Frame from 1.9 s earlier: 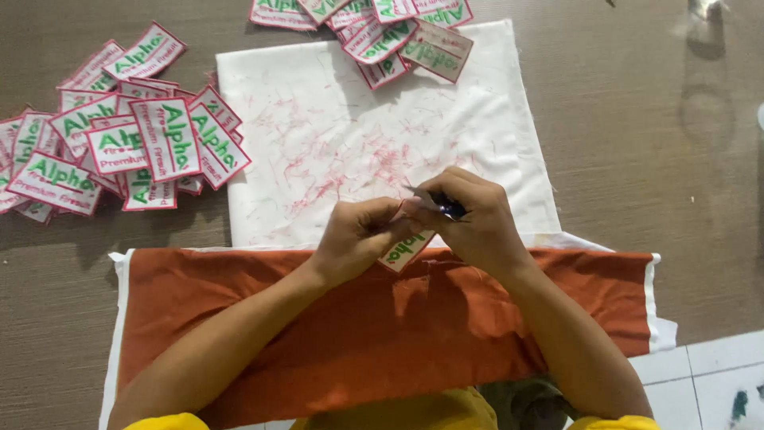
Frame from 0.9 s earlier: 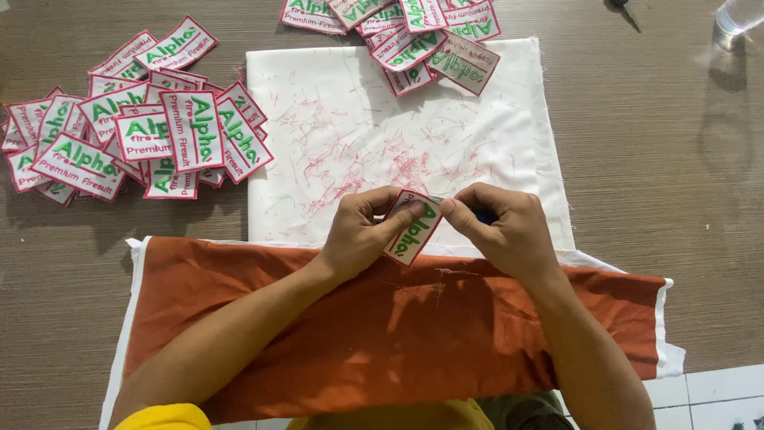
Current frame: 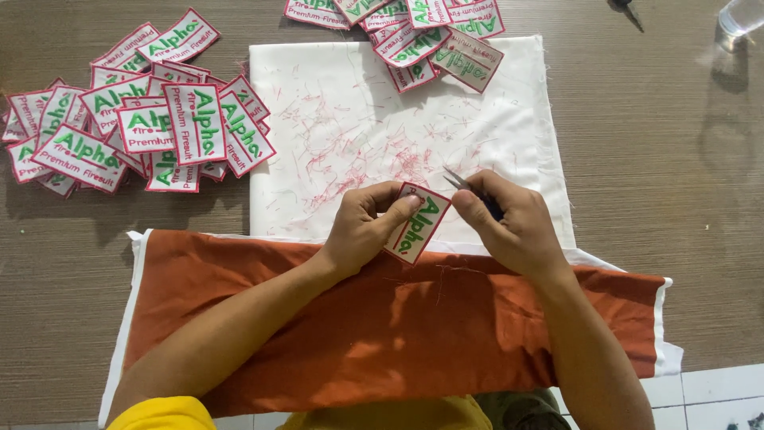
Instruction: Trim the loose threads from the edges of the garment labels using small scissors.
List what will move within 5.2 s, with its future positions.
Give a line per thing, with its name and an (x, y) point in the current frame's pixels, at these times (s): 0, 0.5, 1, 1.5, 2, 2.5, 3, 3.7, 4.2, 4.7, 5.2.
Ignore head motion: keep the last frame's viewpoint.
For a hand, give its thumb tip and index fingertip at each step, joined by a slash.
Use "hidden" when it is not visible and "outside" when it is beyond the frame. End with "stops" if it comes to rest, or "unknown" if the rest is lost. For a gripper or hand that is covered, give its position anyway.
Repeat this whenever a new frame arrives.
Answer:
black thread snips: (475, 193) (471, 211) (465, 208) (489, 207) (493, 182) (523, 171) (480, 198) (465, 199) (494, 203) (548, 177) (495, 192)
red-bordered Alpha label: (417, 222) (422, 229) (423, 232) (426, 233) (446, 220) (447, 216) (447, 234) (432, 225) (435, 233) (425, 194) (371, 139)
left hand: (415, 199)/(423, 199) (423, 211)/(430, 204) (427, 214)/(432, 205) (427, 215)/(434, 206) (417, 192)/(440, 197) (430, 223)/(439, 201) (433, 235)/(444, 215) (427, 213)/(436, 187) (424, 218)/(436, 192) (411, 192)/(412, 170) (358, 143)/(351, 136)
right hand: (459, 190)/(460, 203) (449, 194)/(452, 220) (441, 198)/(446, 221) (458, 188)/(462, 216) (471, 170)/(465, 190) (482, 163)/(481, 173) (438, 189)/(444, 184) (443, 202)/(470, 185) (468, 191)/(480, 186) (520, 155)/(504, 192) (464, 182)/(458, 211)

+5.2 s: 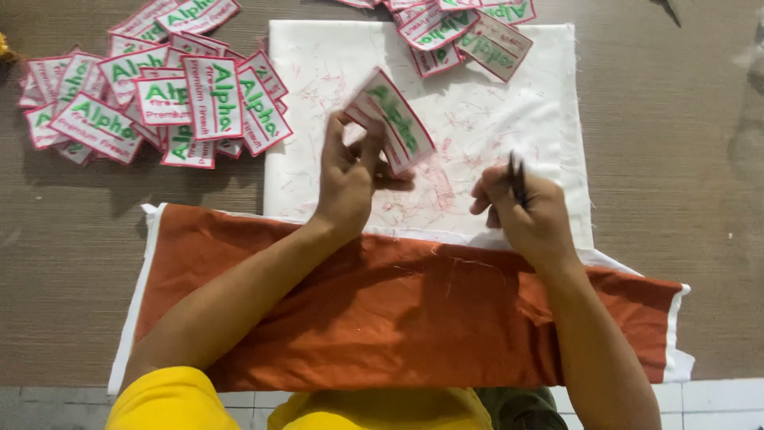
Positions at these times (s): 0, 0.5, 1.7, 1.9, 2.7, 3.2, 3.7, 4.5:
black thread snips: (517, 182) (525, 179) (525, 145) (514, 166) (483, 158) (463, 170) (475, 189) (479, 186)
red-bordered Alpha label: (390, 121) (205, 65) stops
red-bordered Alpha label: (494, 47) (494, 47) (454, 123) (439, 134) (435, 160) (436, 172) (427, 156) (421, 151)
left hand: (379, 122)/(371, 115) (384, 135)/(405, 138) (439, 169)/(433, 130) (419, 153)/(421, 142) (421, 161)/(431, 145) (426, 167)/(438, 151) (411, 156)/(423, 139) (417, 172)/(421, 143)
right hand: (486, 170)/(476, 199) (488, 156)/(489, 150) (474, 142)/(491, 132) (456, 165)/(495, 111) (471, 162)/(494, 144) (452, 175)/(476, 159) (459, 192)/(479, 176) (465, 188)/(484, 172)

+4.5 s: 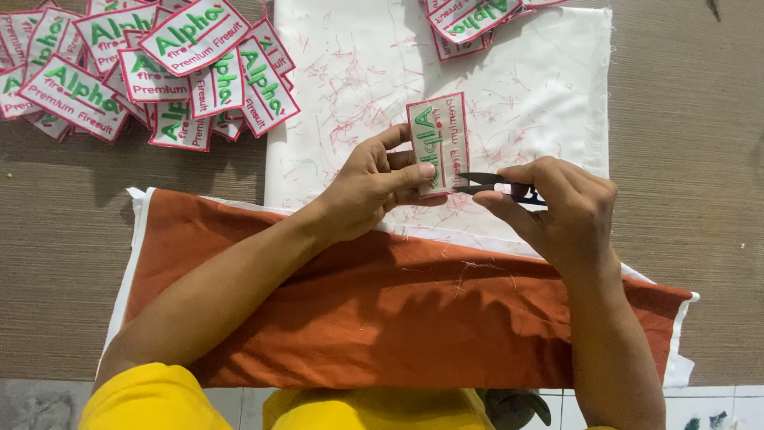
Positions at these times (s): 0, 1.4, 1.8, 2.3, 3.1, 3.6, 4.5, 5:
black thread snips: (499, 188) (498, 183) (497, 182) (497, 186) (489, 193) (524, 257) (528, 164) (540, 156)
red-bordered Alpha label: (438, 145) (430, 138) (427, 141) (430, 146) (442, 147) (438, 139) (476, 170) (461, 185)
left hand: (434, 169)/(438, 135) (431, 166)/(439, 138) (430, 169)/(432, 144) (433, 173)/(435, 152) (447, 168)/(455, 157) (440, 159)/(446, 155) (440, 157)/(452, 165) (442, 168)/(448, 152)
right hand: (483, 188)/(505, 173) (477, 178)/(508, 178) (477, 184)/(507, 177) (474, 186)/(503, 179) (469, 188)/(491, 185) (480, 239)/(497, 230) (491, 164)/(497, 168) (522, 150)/(506, 150)

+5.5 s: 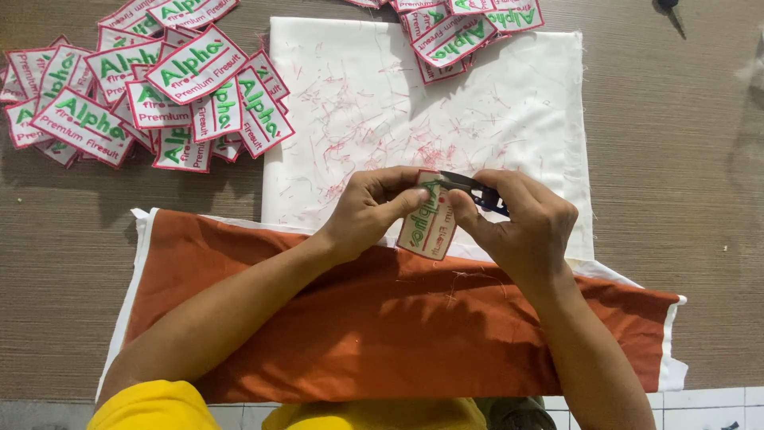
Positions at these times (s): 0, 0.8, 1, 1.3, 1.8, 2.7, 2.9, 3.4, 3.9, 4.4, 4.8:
black thread snips: (475, 191) (517, 173) (513, 171) (482, 196) (472, 181) (467, 196) (464, 199) (464, 198) (483, 188) (461, 190) (508, 185)
red-bordered Alpha label: (431, 215) (448, 182) (440, 165) (424, 172) (425, 192) (427, 206) (430, 204) (431, 212) (445, 204) (443, 193) (454, 220)
left hand: (426, 193)/(436, 177) (432, 200)/(446, 195) (392, 171)/(417, 146) (422, 174)/(428, 168) (418, 192)/(425, 158) (423, 178)/(428, 164) (415, 177)/(426, 171) (417, 182)/(430, 173) (422, 189)/(429, 177) (416, 182)/(423, 166) (434, 204)/(442, 188)
right hand: (450, 190)/(474, 177) (502, 165)/(468, 173) (472, 175)/(487, 162) (437, 203)/(460, 165) (452, 180)/(475, 170) (444, 191)/(475, 180) (445, 196)/(473, 195) (443, 195)/(470, 189) (456, 177)/(465, 185) (440, 186)/(473, 175) (471, 161)/(474, 160)

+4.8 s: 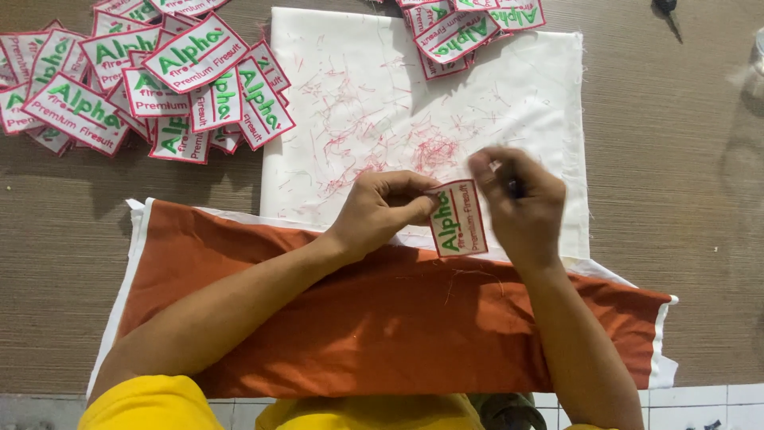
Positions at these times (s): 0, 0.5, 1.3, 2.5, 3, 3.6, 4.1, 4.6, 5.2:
black thread snips: (511, 184) (462, 180) (464, 189) (463, 176) (499, 183) (479, 187) (493, 191) (510, 175) (475, 197)
red-bordered Alpha label: (456, 219) (442, 184) (442, 193) (443, 172) (442, 180) (438, 189) (443, 190) (450, 193) (437, 189)
left hand: (436, 202)/(444, 186) (422, 172)/(426, 159) (423, 178)/(428, 168) (422, 194)/(430, 153) (424, 190)/(432, 158) (421, 191)/(428, 149) (424, 197)/(429, 153) (429, 196)/(434, 170) (420, 179)/(419, 148)
right hand: (475, 160)/(478, 159) (447, 180)/(475, 173) (446, 181)/(466, 181) (448, 176)/(476, 162) (469, 173)/(492, 168) (452, 191)/(475, 174) (462, 182)/(480, 177) (489, 165)/(497, 158) (449, 193)/(480, 186)

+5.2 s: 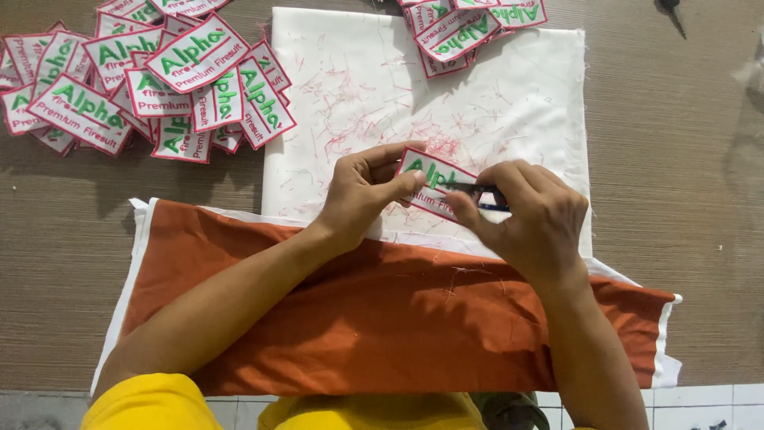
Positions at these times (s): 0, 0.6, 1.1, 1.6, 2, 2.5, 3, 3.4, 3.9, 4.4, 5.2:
black thread snips: (477, 193) (469, 191) (486, 190) (467, 182) (459, 181) (456, 184) (471, 187) (471, 190) (543, 158) (456, 180) (462, 179)
red-bordered Alpha label: (439, 186) (436, 202) (448, 210) (440, 163) (436, 165) (447, 175) (447, 169) (449, 169) (458, 164) (447, 157) (444, 149)
left hand: (423, 176)/(422, 146) (425, 183)/(428, 154) (435, 197)/(443, 165) (418, 177)/(414, 140) (412, 175)/(413, 140) (422, 183)/(422, 148) (423, 175)/(425, 147) (426, 176)/(427, 149) (429, 175)/(429, 153) (415, 160)/(415, 144) (421, 169)/(420, 148)
right hand: (452, 190)/(483, 183) (447, 188)/(471, 178) (438, 197)/(464, 172) (446, 180)/(474, 174) (440, 179)/(468, 171) (436, 181)/(463, 175) (448, 185)/(477, 177) (442, 184)/(472, 183) (572, 161)/(539, 102) (433, 181)/(466, 169) (444, 176)/(473, 166)

